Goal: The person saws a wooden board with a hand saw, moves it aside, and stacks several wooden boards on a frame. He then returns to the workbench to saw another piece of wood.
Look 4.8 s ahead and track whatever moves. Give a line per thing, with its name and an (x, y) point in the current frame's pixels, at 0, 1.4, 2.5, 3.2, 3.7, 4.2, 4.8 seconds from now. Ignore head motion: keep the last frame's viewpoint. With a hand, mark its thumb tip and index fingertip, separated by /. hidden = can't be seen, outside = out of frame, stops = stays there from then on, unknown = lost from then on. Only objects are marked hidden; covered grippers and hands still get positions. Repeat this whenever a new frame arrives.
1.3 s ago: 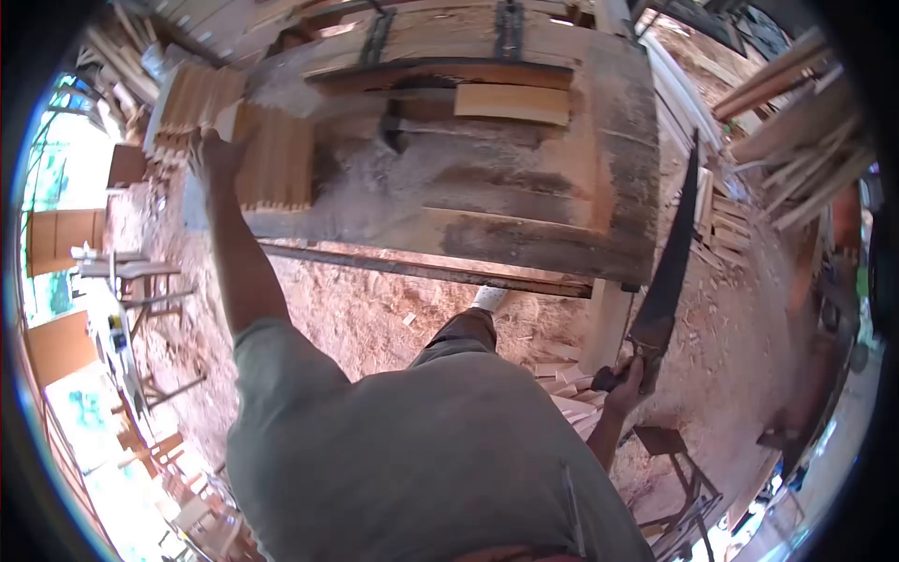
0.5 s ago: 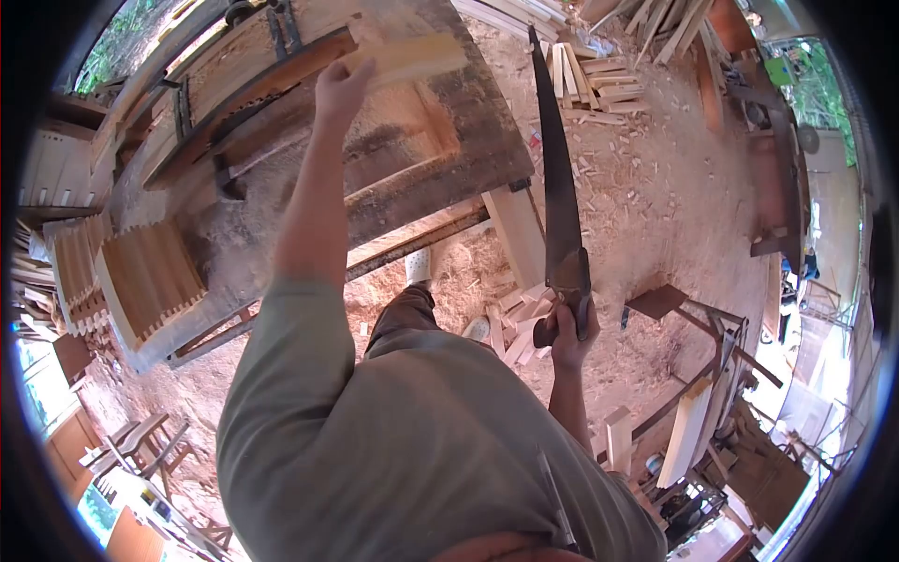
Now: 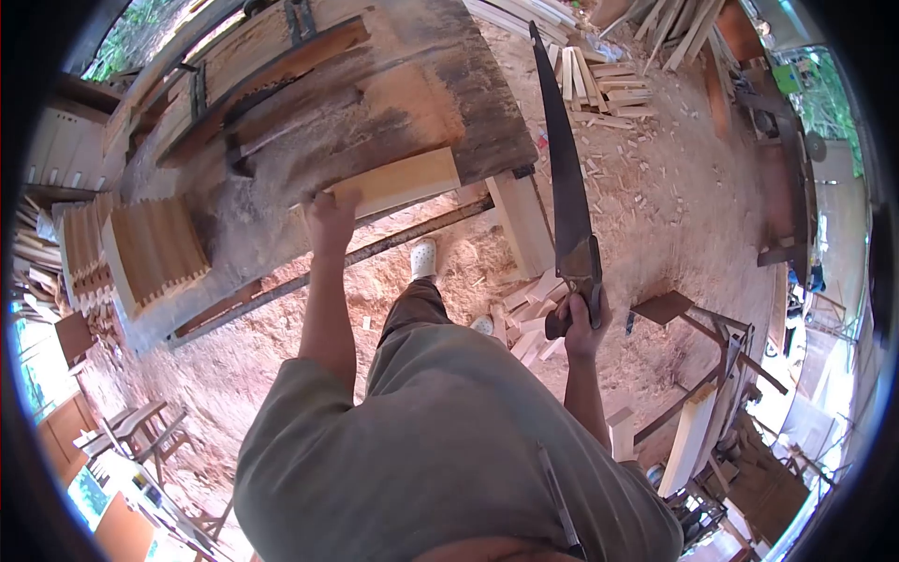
hand saw: (570, 211) (498, 253) (487, 212) (506, 273) (505, 270) (496, 243) (501, 260)
yellowish wooden board: (391, 184) (400, 166) stops
left hand: (359, 191)/(351, 203) (440, 123)/(395, 110) (400, 116)/(386, 116) stops
right hand: (576, 295)/(577, 289) (511, 316)/(529, 282) (507, 291)/(521, 255) (533, 357)/(548, 325) (529, 350)/(541, 320) (517, 319)/(532, 287) (524, 343)/(537, 313)

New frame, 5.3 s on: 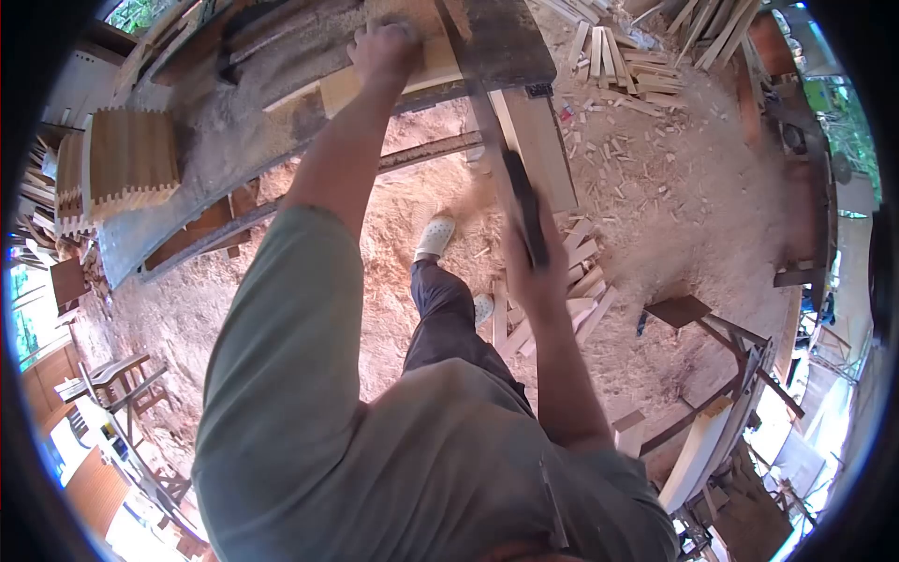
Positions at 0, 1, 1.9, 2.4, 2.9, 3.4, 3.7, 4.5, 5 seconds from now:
hand saw: (486, 119) (466, 51) (494, 161) (517, 94) (662, 220) (569, 182) (526, 172) (518, 173) (514, 180)
yellowish wooden board: (398, 73) (397, 77) (391, 79) (401, 77) (349, 157) (414, 79) (407, 80) (399, 72) (401, 74)
left hand: (405, 23)/(395, 28) (405, 26)/(395, 32) (397, 31)/(385, 41) (405, 47)/(391, 53) (363, 145)/(364, 172) (424, 66)/(444, 82) (413, 71)/(433, 85) (454, 36)/(405, 47) (456, 30)/(406, 42)
right hand: (510, 229)/(531, 190) (486, 149)/(505, 117) (526, 290)/(542, 250) (543, 210)/(560, 174) (625, 326)/(642, 305) (556, 322)/(587, 285) (535, 319)/(560, 284) (534, 296)/(563, 252) (532, 293)/(558, 251)

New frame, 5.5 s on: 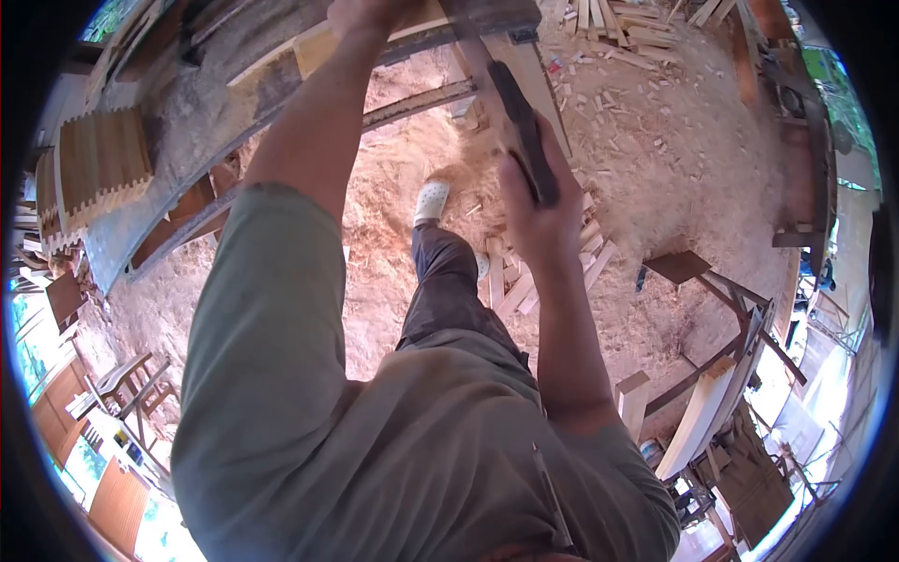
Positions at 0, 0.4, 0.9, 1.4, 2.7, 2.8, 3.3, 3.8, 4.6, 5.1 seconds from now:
hand saw: (485, 70) (496, 91) (486, 69) (501, 115) (475, 42) (502, 127) (486, 69) (484, 66) (505, 159) (500, 175)
left hand: outside outside outside/(378, 3) outside outside outside outside outside outside outside/(357, 1)
right hand: (509, 165)/(533, 126) (531, 199)/(553, 156) (519, 174)/(540, 134) (532, 236)/(556, 191) (498, 137)/(519, 99) (532, 248)/(553, 203) (513, 194)/(536, 154) (512, 188)/(536, 145) (536, 288)/(557, 248) (534, 314)/(556, 273)

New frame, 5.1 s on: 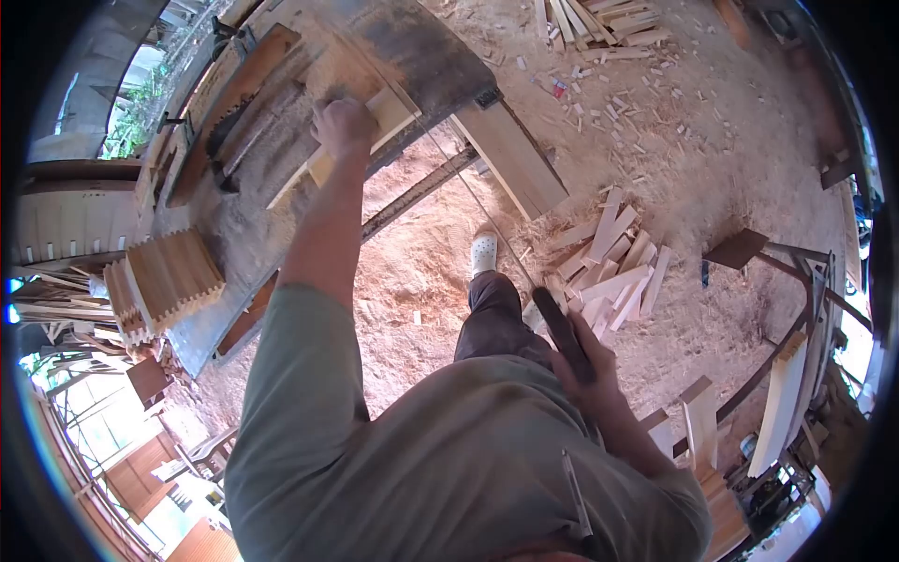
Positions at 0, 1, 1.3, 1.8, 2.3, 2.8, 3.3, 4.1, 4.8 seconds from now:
hand saw: (499, 239) (455, 122) (365, 62) (627, 220) (442, 161) (316, 99) (321, 93) (314, 103) (206, 163)
yellowish wooden board: (365, 132) (365, 135) (364, 137) (376, 136) (124, 303) (138, 284) (130, 281) (211, 242) (209, 232)
left hand: (345, 99)/(345, 110) (345, 101)/(347, 109) (350, 107)/(353, 112) (395, 160)/(384, 148) (142, 296)/(147, 297) (153, 287)/(147, 295) (147, 285)/(143, 294) (200, 284)/(227, 280) (193, 272)/(218, 257)
right hand: (555, 353)/(568, 312) (506, 245)/(515, 198) (443, 161)/(449, 123) (641, 293)/(641, 283) (563, 240)/(546, 255) (450, 131)/(432, 146) (412, 124)/(392, 140) (375, 128)/(376, 143) (192, 249)/(200, 247)

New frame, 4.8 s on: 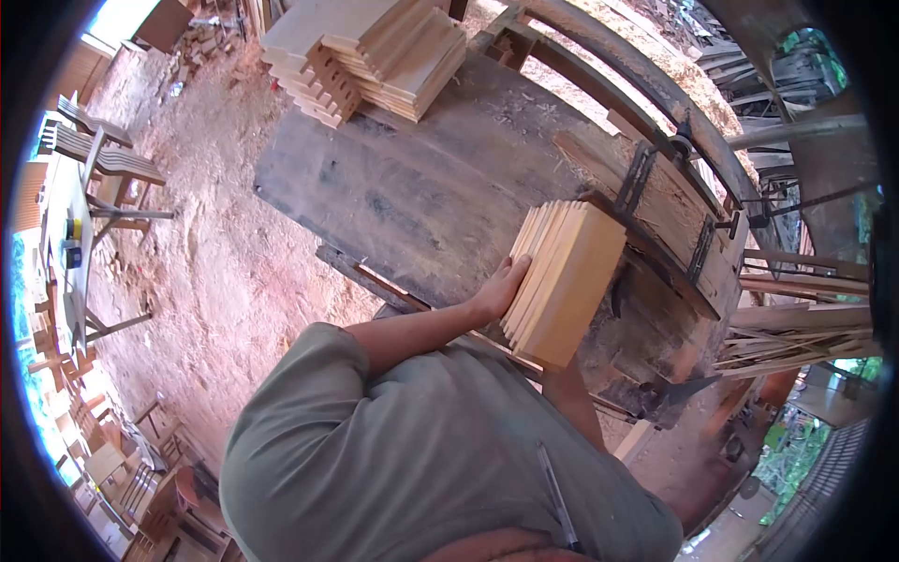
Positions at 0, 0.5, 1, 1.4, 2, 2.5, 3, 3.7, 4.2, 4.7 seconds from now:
yellowish wooden board: (576, 285) (523, 120) (525, 78) (487, 39) (405, 51) (410, 57) (411, 53) (380, 56) (380, 56) hidden
stack of wooden boards: (558, 282) (502, 120) (497, 88) (481, 63) (474, 69) (476, 75) (483, 68) (479, 51) (462, 37) (443, 35)
left hand: (516, 256)/(523, 265) (465, 104)/(492, 121) (430, 127)/(450, 135) (420, 105)/(430, 122) (397, 85)/(391, 84) (387, 92)/(399, 103) (395, 78)/(404, 107) (412, 71)/(457, 86) (401, 48)/(445, 72) (378, 55)/(410, 71)
right hand: (551, 258)/(537, 246) (497, 106)/(488, 105) (489, 94)/(483, 96) (475, 80)/(471, 81) outside outside/(485, 3) outside/(487, 3) outside/(486, 10) outside outside

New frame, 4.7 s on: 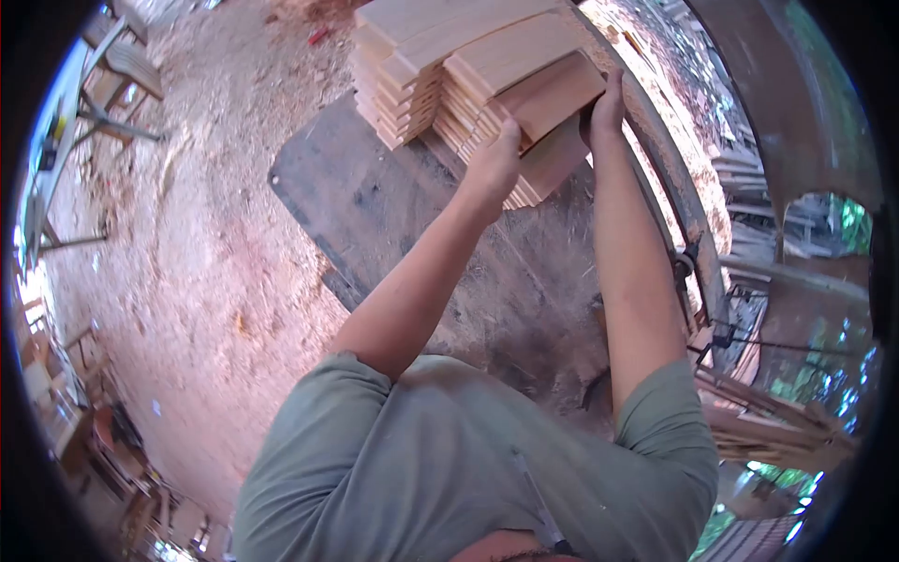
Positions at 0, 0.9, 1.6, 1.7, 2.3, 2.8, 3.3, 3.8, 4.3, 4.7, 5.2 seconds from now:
hand saw: hidden hidden hidden hidden hidden hidden (606, 491) (603, 486) (568, 439) (491, 352) (542, 435)
stack of wooden boards: (548, 101) (554, 104) (547, 98) (545, 99) (527, 124) stops
left hand: (503, 118)/(515, 142) (533, 122)/(542, 134) (504, 88)/(467, 73) (513, 87)/(472, 65) (474, 266)/(471, 270) (499, 419)/(485, 413) (534, 480)/(533, 465) (587, 456)/(602, 446) (495, 414)/(511, 413) (454, 347)/(462, 341) (596, 423)/(586, 409)
right hand: (615, 71)/(584, 73) (613, 80)/(616, 83) (612, 139)/(602, 148) (580, 164)/(568, 162) (486, 344)/(479, 338) outside outside outside (403, 508)/(406, 506) (470, 547)/(467, 542) (416, 542)/(414, 537)

